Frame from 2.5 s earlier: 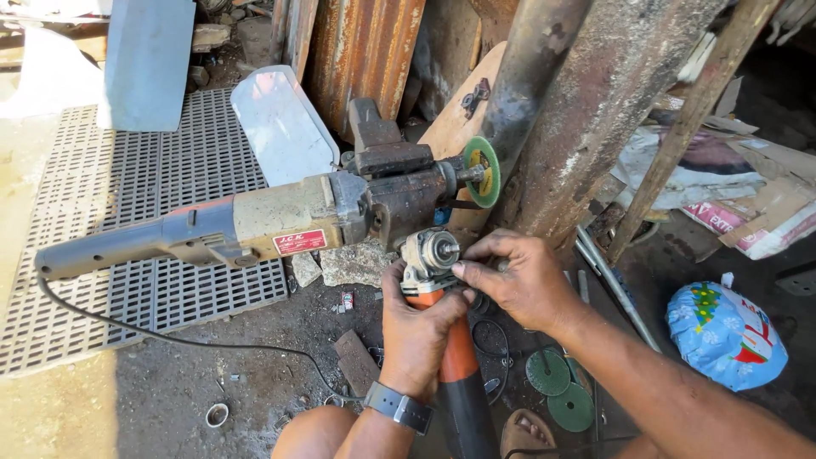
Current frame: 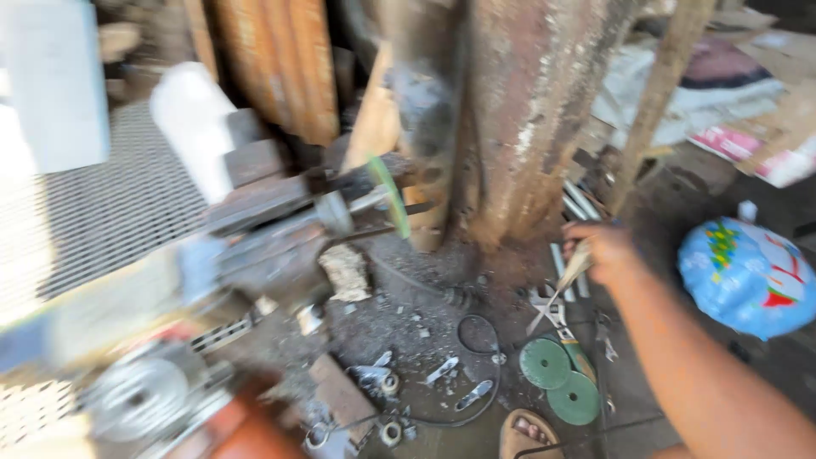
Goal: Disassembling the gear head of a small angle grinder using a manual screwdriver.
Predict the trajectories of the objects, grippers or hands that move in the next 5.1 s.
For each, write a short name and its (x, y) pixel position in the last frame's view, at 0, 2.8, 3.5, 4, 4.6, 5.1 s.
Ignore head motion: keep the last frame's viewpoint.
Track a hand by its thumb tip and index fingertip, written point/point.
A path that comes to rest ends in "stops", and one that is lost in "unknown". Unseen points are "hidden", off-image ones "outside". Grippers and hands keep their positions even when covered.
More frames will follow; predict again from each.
small orange angle grinder with silver gear head: (179, 408) outside outside outside outside outside
screwdriver with worn pale handle: (565, 278) hidden (523, 398) (552, 383) (535, 421) (534, 419)
left hand: (240, 406)/(249, 419) outside outside outside outside outside

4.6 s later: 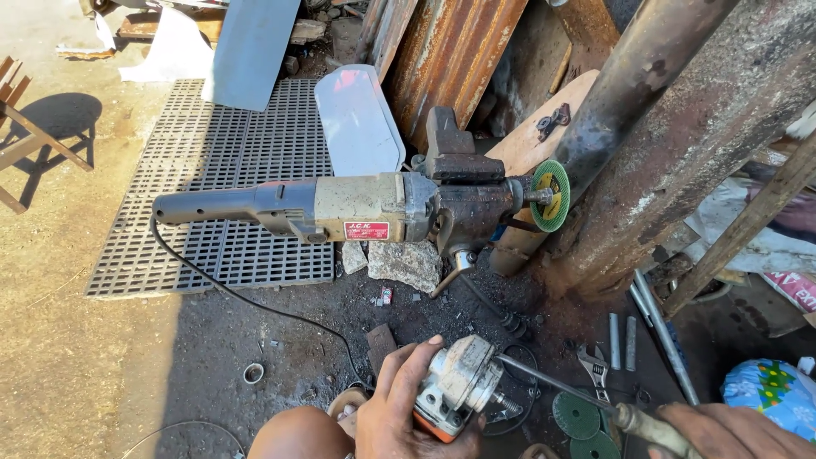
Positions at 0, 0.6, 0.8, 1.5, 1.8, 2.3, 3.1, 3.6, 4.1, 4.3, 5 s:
small orange angle grinder with silver gear head: (456, 385) (456, 386) (456, 386) (456, 384) (457, 387) (451, 383) (462, 389) (488, 406) stops
screwdriver with worn pale handle: (615, 411) (611, 412) (610, 410) (601, 407) (602, 408) (600, 406) (618, 389) (564, 350) (565, 341) (556, 355) (551, 348)
left hand: (485, 420)/(444, 335) (482, 422)/(445, 336) (480, 423)/(444, 336) (484, 411)/(442, 332) (486, 415)/(442, 336) (480, 419)/(437, 336) (492, 418)/(450, 338) (502, 433)/(479, 358) (489, 423)/(477, 361) (498, 429)/(480, 357) (503, 436)/(476, 353)
right hand: outside/(651, 410) outside/(639, 393) outside/(633, 407) outside/(622, 402) (640, 456)/(625, 405) (630, 457)/(618, 394) (613, 418)/(611, 395) (542, 388)/(535, 386) (539, 381)/(538, 382) (542, 375)/(540, 395) (533, 377)/(528, 386)

